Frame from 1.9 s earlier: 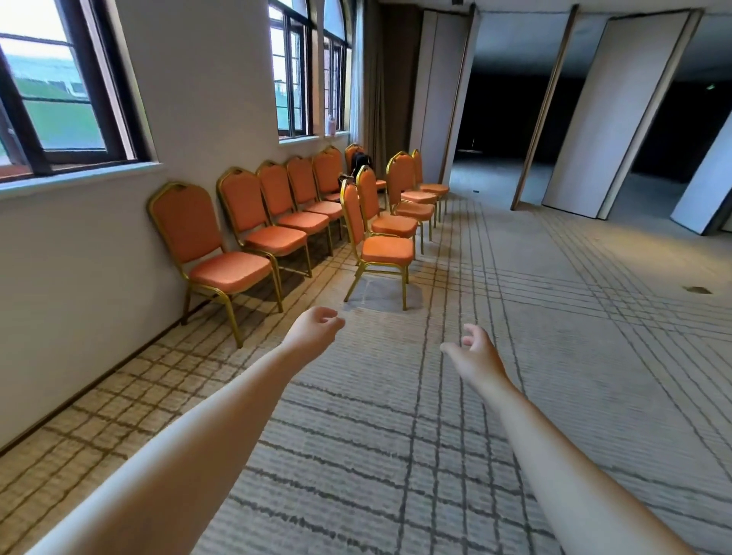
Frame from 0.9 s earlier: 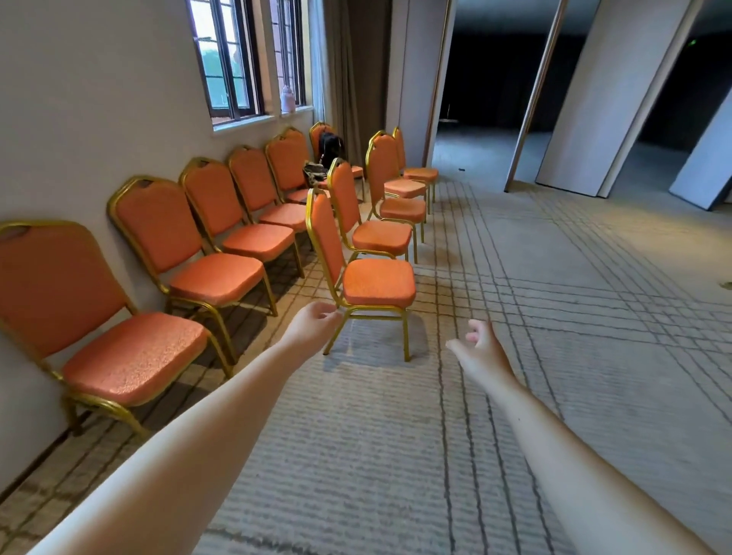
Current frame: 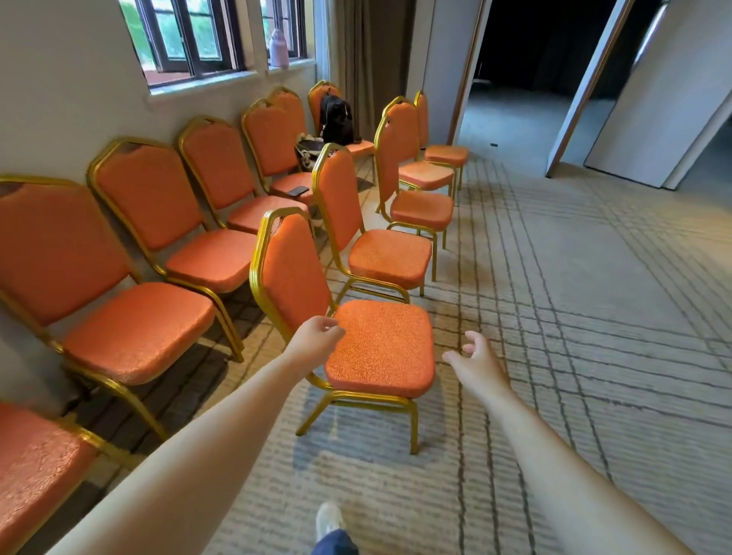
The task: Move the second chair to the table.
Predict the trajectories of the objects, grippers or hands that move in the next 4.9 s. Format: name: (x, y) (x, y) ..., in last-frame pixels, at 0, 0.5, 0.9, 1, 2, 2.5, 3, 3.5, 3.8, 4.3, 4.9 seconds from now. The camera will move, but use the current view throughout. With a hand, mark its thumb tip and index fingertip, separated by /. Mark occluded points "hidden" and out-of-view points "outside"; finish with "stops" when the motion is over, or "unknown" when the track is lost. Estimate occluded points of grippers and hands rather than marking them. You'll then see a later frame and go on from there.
orange padded chair with gold frame: (357, 343) (357, 343) (357, 343) (357, 343) (357, 337) (358, 336) (359, 334) (378, 305) (399, 288) (459, 299) (587, 395)
left hand: (342, 328)/(343, 325) (358, 266)/(357, 271) (357, 260)/(353, 264) (355, 265)/(350, 269) (332, 316)/(327, 328) (333, 316)/(338, 326) (335, 314)/(343, 323) (358, 277)/(362, 294) (384, 250)/(382, 274) (461, 261)/(463, 280) (626, 338)/(591, 370)
right hand: (444, 349)/(466, 331) (429, 287)/(444, 282) (424, 275)/(430, 273) (419, 280)/(426, 281) (418, 323)/(426, 330) (418, 326)/(422, 335) (419, 322)/(422, 333) (447, 303)/(449, 314) (483, 288)/(486, 308) (566, 317)/(560, 361) outside

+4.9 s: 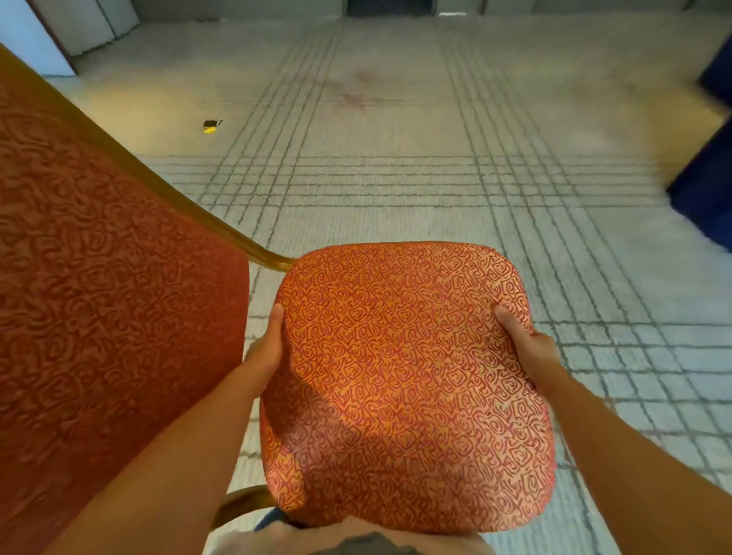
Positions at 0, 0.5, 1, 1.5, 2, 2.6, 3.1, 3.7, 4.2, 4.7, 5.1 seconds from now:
orange padded chair with gold frame: (343, 372) (478, 308) (608, 267) outside outside outside outside outside outside outside outside
left hand: (272, 306)/(284, 338) (462, 225)/(443, 271) (628, 186)/(582, 233) outside outside outside outside outside outside outside outside
right hand: (492, 308)/(499, 340) (655, 319)/(635, 358) outside outside outside outside outside outside outside outside outside

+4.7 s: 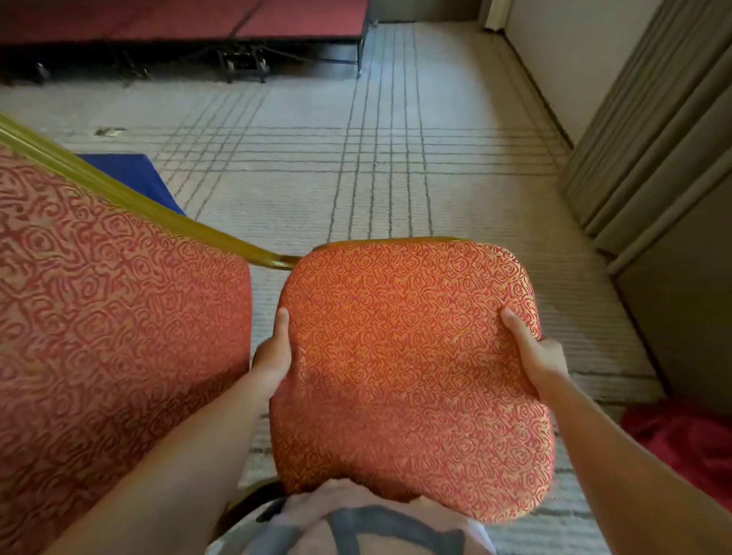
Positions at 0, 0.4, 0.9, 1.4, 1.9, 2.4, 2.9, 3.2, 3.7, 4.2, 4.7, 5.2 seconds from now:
orange padded chair with gold frame: (352, 366) (338, 257) (330, 187) (300, 145) (251, 106) (212, 90) (156, 87) (122, 81) (61, 80) outside outside outside
left hand: (282, 308)/(291, 344) (279, 168)/(286, 214) (285, 102)/(290, 146) (257, 74)/(264, 106) (205, 33)/(217, 73) (163, 23)/(177, 56) (100, 24)/(120, 61) (62, 15)/(85, 51) outside/(24, 49) outside outside outside
right hand: (504, 309)/(509, 337) (444, 162)/(456, 195) (405, 85)/(412, 101) (351, 51)/(357, 64) (285, 10)/(292, 26) (231, 0)/(239, 8) outside/(174, 9) outside/(137, 6) outside/(51, 7) outside outside outside

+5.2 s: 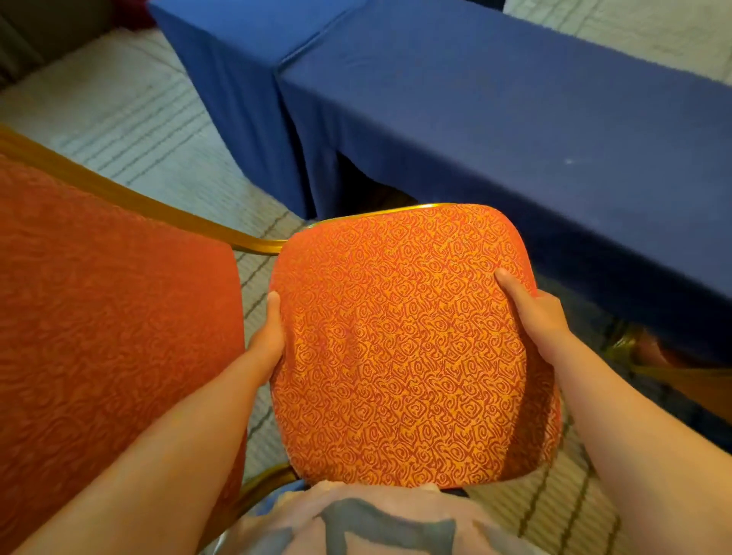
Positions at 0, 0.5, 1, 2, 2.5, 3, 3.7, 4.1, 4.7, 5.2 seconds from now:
orange padded chair with gold frame: (349, 346) (335, 463) (376, 503) (409, 447) (411, 441) stops
left hand: (267, 293)/(291, 323) (210, 507)/(251, 485) outside (357, 459)/(367, 469) (361, 458)/(375, 471) (401, 455)/(411, 462) (424, 499)/(431, 518) outside (399, 511)/(388, 523) (328, 496)/(316, 506)
right hand: (500, 267)/(502, 289) (436, 331)/(453, 343) (431, 351)/(451, 361) (441, 348)/(451, 353) (441, 344)/(455, 345) (463, 392)/(466, 378) (509, 484)/(504, 486) outside/(511, 553) outside/(526, 554) outside

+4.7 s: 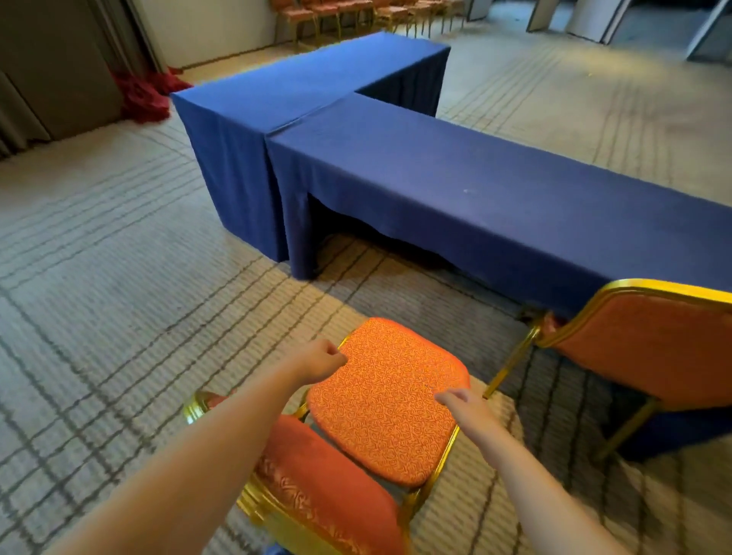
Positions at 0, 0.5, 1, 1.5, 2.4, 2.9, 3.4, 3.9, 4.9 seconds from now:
orange padded chair with gold frame: (372, 426) (372, 426) (369, 428) (376, 418) (428, 334) (431, 310) (459, 282) (469, 283) (465, 241)
left hand: (346, 357)/(338, 366) (294, 391)/(284, 398) (276, 412)/(265, 405) (298, 396)/(270, 400) (382, 300)/(355, 304) (382, 275)/(358, 279) (434, 247)/(409, 257) (444, 252)/(415, 262) (431, 213)/(418, 225)
right hand: (433, 392)/(436, 398) (394, 485)/(399, 493) (380, 502)/(388, 522) (402, 479)/(404, 511) (479, 358)/(485, 387) (469, 342)/(470, 364) (510, 296)/(517, 318) (526, 284)/(531, 300) (468, 220)/(470, 232)

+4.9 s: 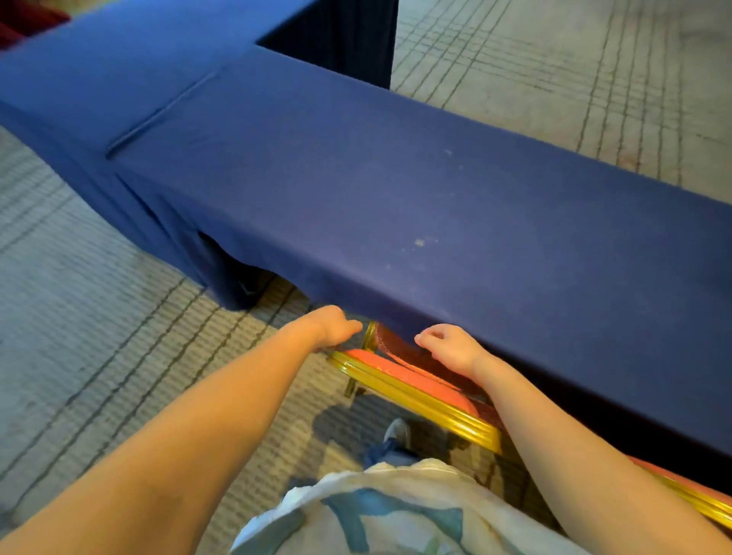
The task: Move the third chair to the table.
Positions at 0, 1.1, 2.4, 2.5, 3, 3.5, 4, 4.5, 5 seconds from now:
left hand: (357, 324)/(340, 337) outside outside outside outside outside outside outside outside
right hand: (415, 339)/(420, 353) outside outside outside outside outside outside outside outside

